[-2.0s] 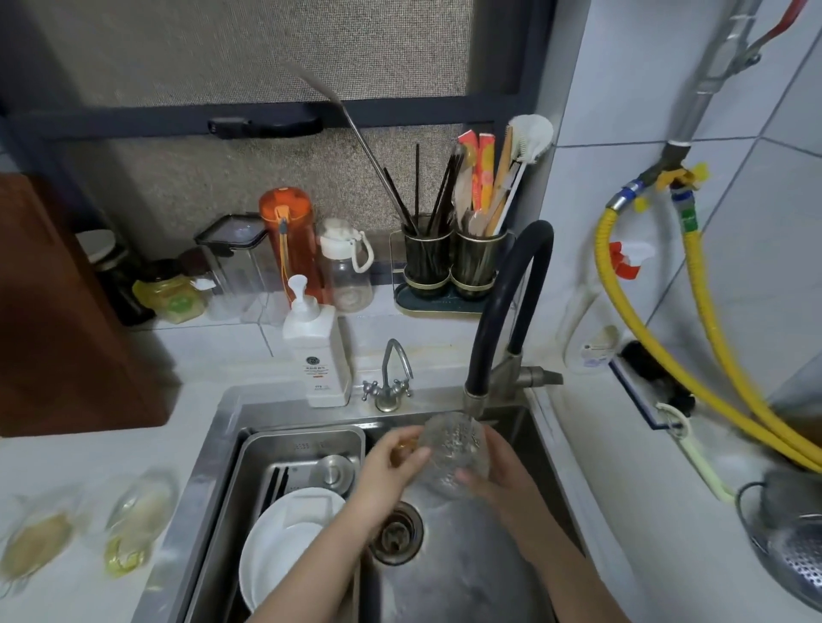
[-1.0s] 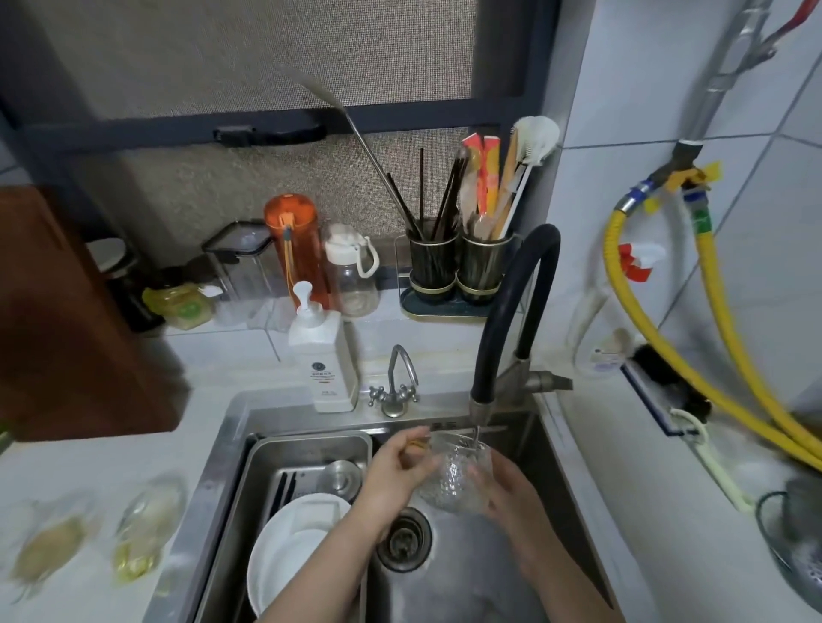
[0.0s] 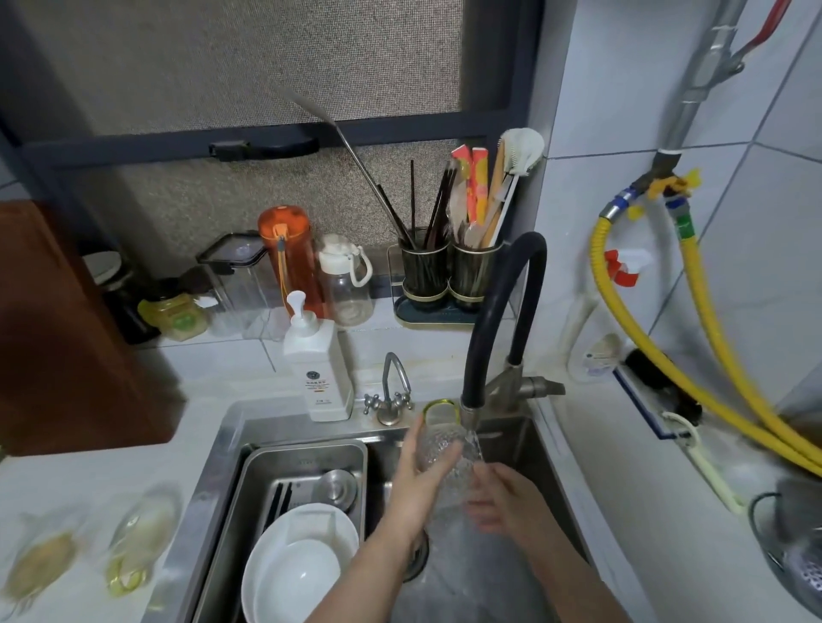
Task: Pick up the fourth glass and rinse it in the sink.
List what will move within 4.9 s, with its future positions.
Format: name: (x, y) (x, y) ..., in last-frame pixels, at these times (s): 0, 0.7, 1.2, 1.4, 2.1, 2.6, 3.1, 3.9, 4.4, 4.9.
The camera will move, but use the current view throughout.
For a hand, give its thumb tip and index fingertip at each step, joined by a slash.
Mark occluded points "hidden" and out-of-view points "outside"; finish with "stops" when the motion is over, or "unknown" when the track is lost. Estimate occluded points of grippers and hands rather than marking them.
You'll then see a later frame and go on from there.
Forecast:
left hand: (464, 444)/(431, 408) (443, 423)/(438, 420) (459, 421)/(443, 411) (444, 416)/(429, 406) (444, 412)/(452, 431) (434, 409)/(444, 430) (442, 416)/(423, 403) (442, 426)/(450, 434) (444, 431)/(460, 447) (432, 427)/(450, 443)
right hand: (475, 462)/(465, 484) (441, 464)/(432, 460) (462, 429)/(451, 438) (447, 448)/(437, 453) (439, 449)/(421, 443) (448, 476)/(432, 467) (450, 440)/(433, 446) (436, 434)/(415, 432) (441, 468)/(421, 445) (438, 453)/(420, 470)

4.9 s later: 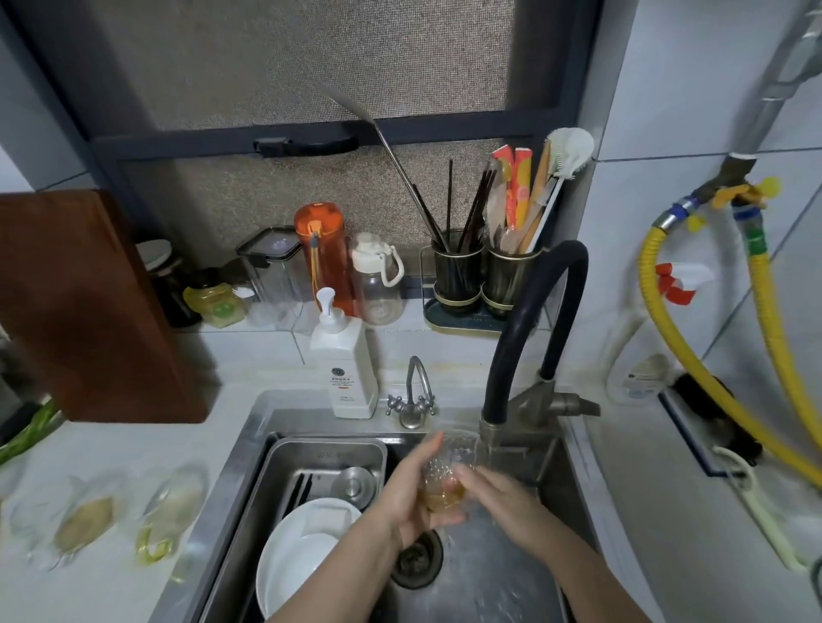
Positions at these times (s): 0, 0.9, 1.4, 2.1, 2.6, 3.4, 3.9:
textured glass mug with yellow handle: (448, 471) (466, 484) (469, 481) (467, 474) (464, 478) (501, 481) (449, 478)
left hand: (450, 438)/(469, 456) (467, 451)/(457, 445) (460, 441)/(462, 447) (457, 441)/(473, 447) (451, 438)/(452, 446) (516, 442)/(497, 429) (467, 468)/(433, 421)
right hand: (453, 467)/(434, 482) (468, 471)/(461, 479) (450, 488)/(463, 511) (451, 498)/(458, 501) (454, 494)/(477, 440) (488, 485)/(497, 439) (469, 445)/(454, 435)

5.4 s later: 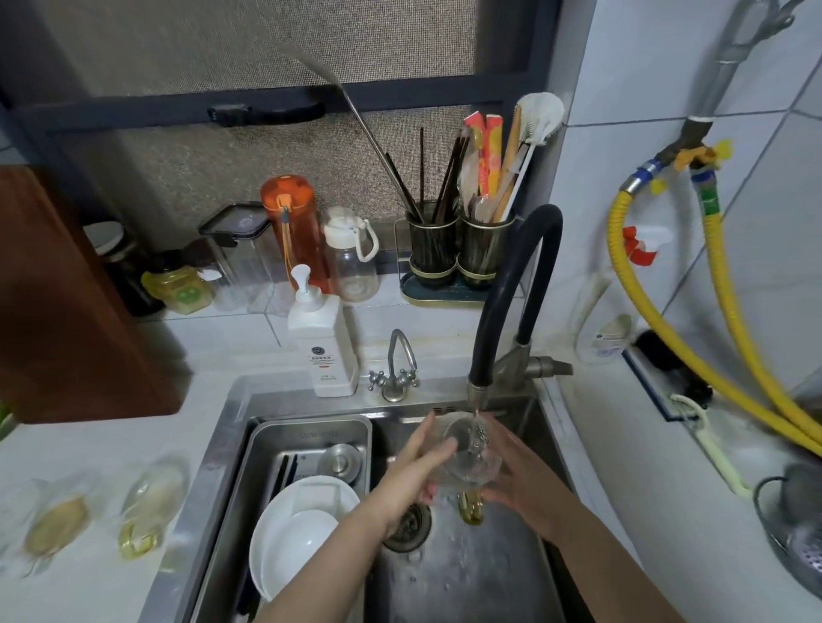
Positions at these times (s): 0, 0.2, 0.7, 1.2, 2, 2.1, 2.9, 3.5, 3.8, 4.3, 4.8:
textured glass mug with yellow handle: (465, 453) (458, 446) (482, 448) (458, 445) (461, 439) (465, 430) (463, 500) (430, 547) (430, 557) (458, 565) (466, 611)
left hand: (457, 435)/(439, 409) (441, 416)/(444, 419) (451, 465)/(450, 458) (428, 452)/(427, 453) (428, 451)/(425, 448) (437, 443)/(437, 440) (418, 486)/(423, 498) (422, 520)/(421, 490) (415, 525)/(422, 505) (419, 518)/(443, 506) (445, 580)/(441, 561)
right hand: (475, 444)/(471, 411) (477, 435)/(463, 416) (487, 435)/(498, 418) (481, 436)/(482, 426) (551, 384)/(556, 368) (551, 386)/(555, 371) (465, 544)/(484, 466) (424, 559)/(457, 516) (431, 568)/(470, 519) (455, 563)/(477, 538) (468, 597)/(472, 565)

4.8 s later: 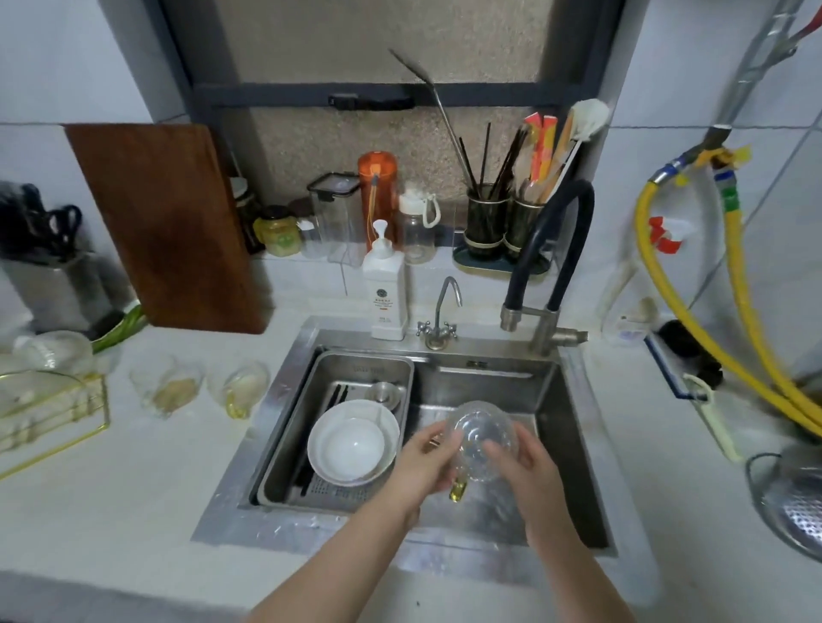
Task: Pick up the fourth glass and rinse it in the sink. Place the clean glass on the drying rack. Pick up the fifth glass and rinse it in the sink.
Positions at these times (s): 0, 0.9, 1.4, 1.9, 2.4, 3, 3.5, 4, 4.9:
textured glass mug with yellow handle: (480, 441) (108, 430) outside outside outside outside stops
left hand: (467, 430)/(464, 429) (70, 454)/(50, 434) outside outside outside outside outside (88, 386)/(106, 376) (113, 388)/(120, 375)
right hand: (481, 446)/(487, 425) (96, 441)/(118, 409) outside outside outside outside outside (113, 399)/(140, 389) (126, 406)/(150, 369)

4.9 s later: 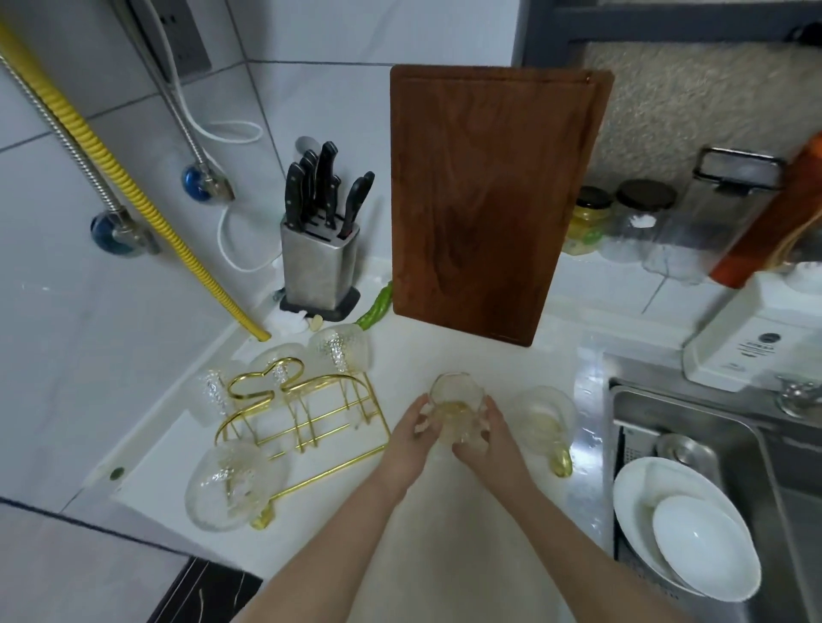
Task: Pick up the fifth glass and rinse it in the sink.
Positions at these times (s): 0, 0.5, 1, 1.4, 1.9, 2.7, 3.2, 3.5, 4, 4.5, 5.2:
faceted glass mug with clear handle: (456, 409) (533, 464) outside outside outside outside outside outside outside outside outside
left hand: (439, 417)/(428, 394) (511, 505)/(493, 441) outside outside outside outside outside outside outside outside outside
right hand: (452, 443)/(470, 396) (534, 536)/(556, 487) outside outside outside outside outside outside outside outside outside

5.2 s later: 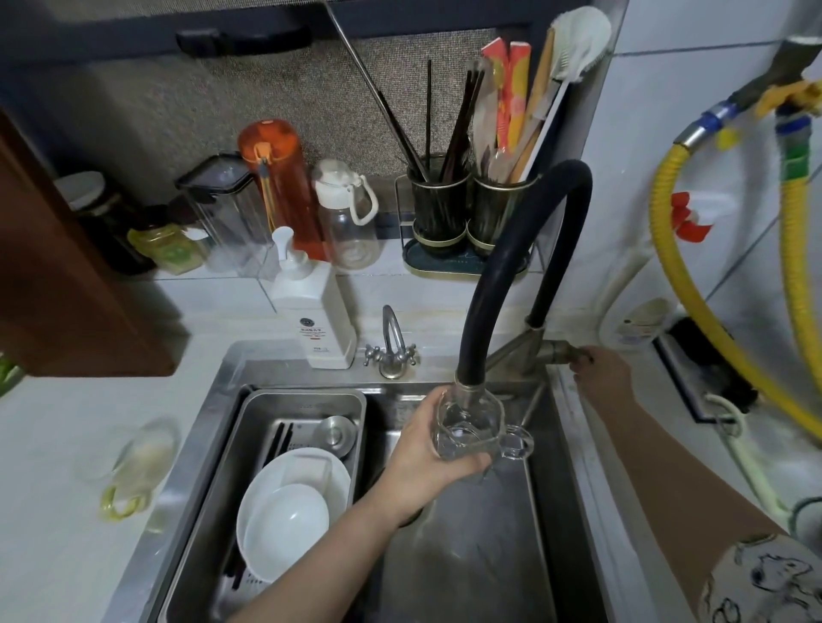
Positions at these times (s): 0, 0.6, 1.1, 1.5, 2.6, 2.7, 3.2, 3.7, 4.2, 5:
faceted glass mug with clear handle: (469, 428) (467, 431) (459, 441) (475, 443) (460, 439) (449, 469) (429, 461) (453, 451) (478, 447) (449, 436)
left hand: (485, 460)/(468, 396) (483, 464)/(472, 398) (476, 473)/(451, 404) (476, 466)/(466, 412) (458, 448)/(449, 407) (442, 469)/(439, 433) (427, 439)/(419, 408) (454, 433)/(439, 398) (470, 399)/(475, 424) (432, 399)/(425, 383)
right hand: (578, 358)/(574, 356) (584, 362)/(576, 368) (474, 467)/(469, 413) (480, 472)/(491, 416) (466, 452)/(474, 417) (454, 483)/(465, 441) (440, 461)/(445, 433) (468, 445)/(477, 425) (493, 451)/(493, 462) (476, 408)/(459, 414)

